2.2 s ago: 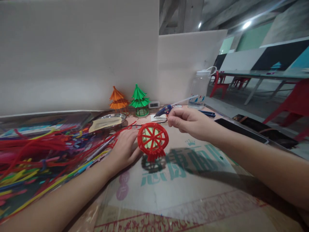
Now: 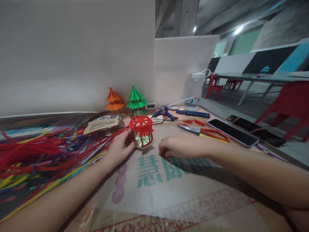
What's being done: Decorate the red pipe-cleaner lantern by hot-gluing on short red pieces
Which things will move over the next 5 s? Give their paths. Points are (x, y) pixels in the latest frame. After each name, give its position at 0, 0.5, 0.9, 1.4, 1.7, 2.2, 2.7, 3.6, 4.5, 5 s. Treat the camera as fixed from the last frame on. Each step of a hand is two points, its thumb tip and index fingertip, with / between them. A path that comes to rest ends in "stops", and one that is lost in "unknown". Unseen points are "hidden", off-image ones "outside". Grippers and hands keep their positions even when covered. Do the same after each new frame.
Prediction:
short red pipe-cleaner piece: (164, 157) (162, 157) (162, 157) (161, 159) (148, 141) (130, 150) hidden hidden hidden hidden
short red pipe-cleaner piece: hidden hidden hidden hidden hidden hidden (180, 124) (168, 132) (167, 140) (167, 140)
left hand: (136, 141)/(136, 136) (139, 142)/(139, 135) (144, 150)/(140, 153) (158, 159)/(157, 160) (143, 143)/(150, 141) (129, 141)/(124, 146) (135, 138)/(133, 132) (137, 143)/(139, 137) (138, 142)/(139, 135) (139, 143)/(138, 140)
right hand: (166, 156)/(162, 159) (156, 138)/(160, 144) (159, 132)/(161, 137) (158, 135)/(158, 138) (158, 137)/(157, 139) (176, 120)/(175, 122) (184, 123)/(183, 125) (172, 132)/(174, 136) (171, 127)/(174, 130) (165, 119)/(166, 113)

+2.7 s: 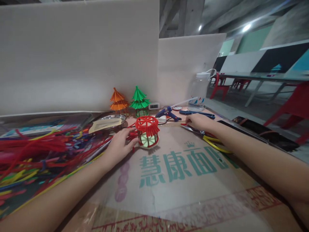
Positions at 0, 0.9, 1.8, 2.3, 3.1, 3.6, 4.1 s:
blue hot glue gun: (167, 112) (167, 112) (167, 112) (165, 112) (174, 127) (169, 139) (169, 139)
short red pipe-cleaner piece: (184, 124) (171, 132) (171, 141) stops
left hand: (138, 138)/(136, 131) (140, 143)/(142, 137) (141, 142)/(142, 135) (142, 143)/(141, 139) (137, 138)/(135, 131) stops
right hand: (188, 124)/(187, 125) (175, 132)/(177, 136) (174, 127)/(178, 130) (169, 120)/(170, 113) (171, 132)/(171, 132) (168, 146)/(175, 143) (168, 143)/(173, 139)

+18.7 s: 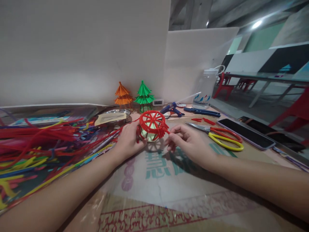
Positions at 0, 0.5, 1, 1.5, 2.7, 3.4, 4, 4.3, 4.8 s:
short red pipe-cleaner piece: (166, 131) (166, 133) (165, 134) (162, 136) (162, 136) (162, 136) hidden hidden hidden
left hand: (145, 138)/(144, 123) (145, 138)/(144, 121) (145, 138)/(145, 122) (145, 138)/(146, 121) (146, 138)/(146, 122) (146, 138)/(146, 121) (145, 139)/(146, 128) (144, 137)/(145, 131) (150, 140)/(147, 126)
right hand: (167, 134)/(170, 137) (168, 137)/(170, 145) (164, 138)/(169, 145) (159, 139)/(165, 147) (159, 141)/(165, 147) (159, 140)/(165, 147) (162, 151)/(164, 154) (160, 155)/(162, 159) (160, 155)/(161, 159)

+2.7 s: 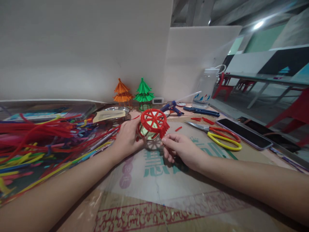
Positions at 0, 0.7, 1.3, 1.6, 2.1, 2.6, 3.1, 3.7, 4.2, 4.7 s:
left hand: (145, 136)/(145, 120) (144, 136)/(145, 119) (144, 137)/(145, 126) (142, 135)/(144, 129) (149, 138)/(146, 124) (144, 136)/(144, 126) (143, 138)/(144, 122) (143, 137)/(145, 125) (143, 137)/(144, 124) (146, 138)/(147, 121)
right hand: (158, 139)/(164, 146) (158, 138)/(164, 145) (161, 149)/(163, 152) (159, 154)/(161, 157) (159, 153)/(160, 157) (157, 153)/(162, 158) (162, 131)/(159, 131) (164, 148)/(162, 150) (164, 138)/(163, 135) (158, 140)/(159, 144)

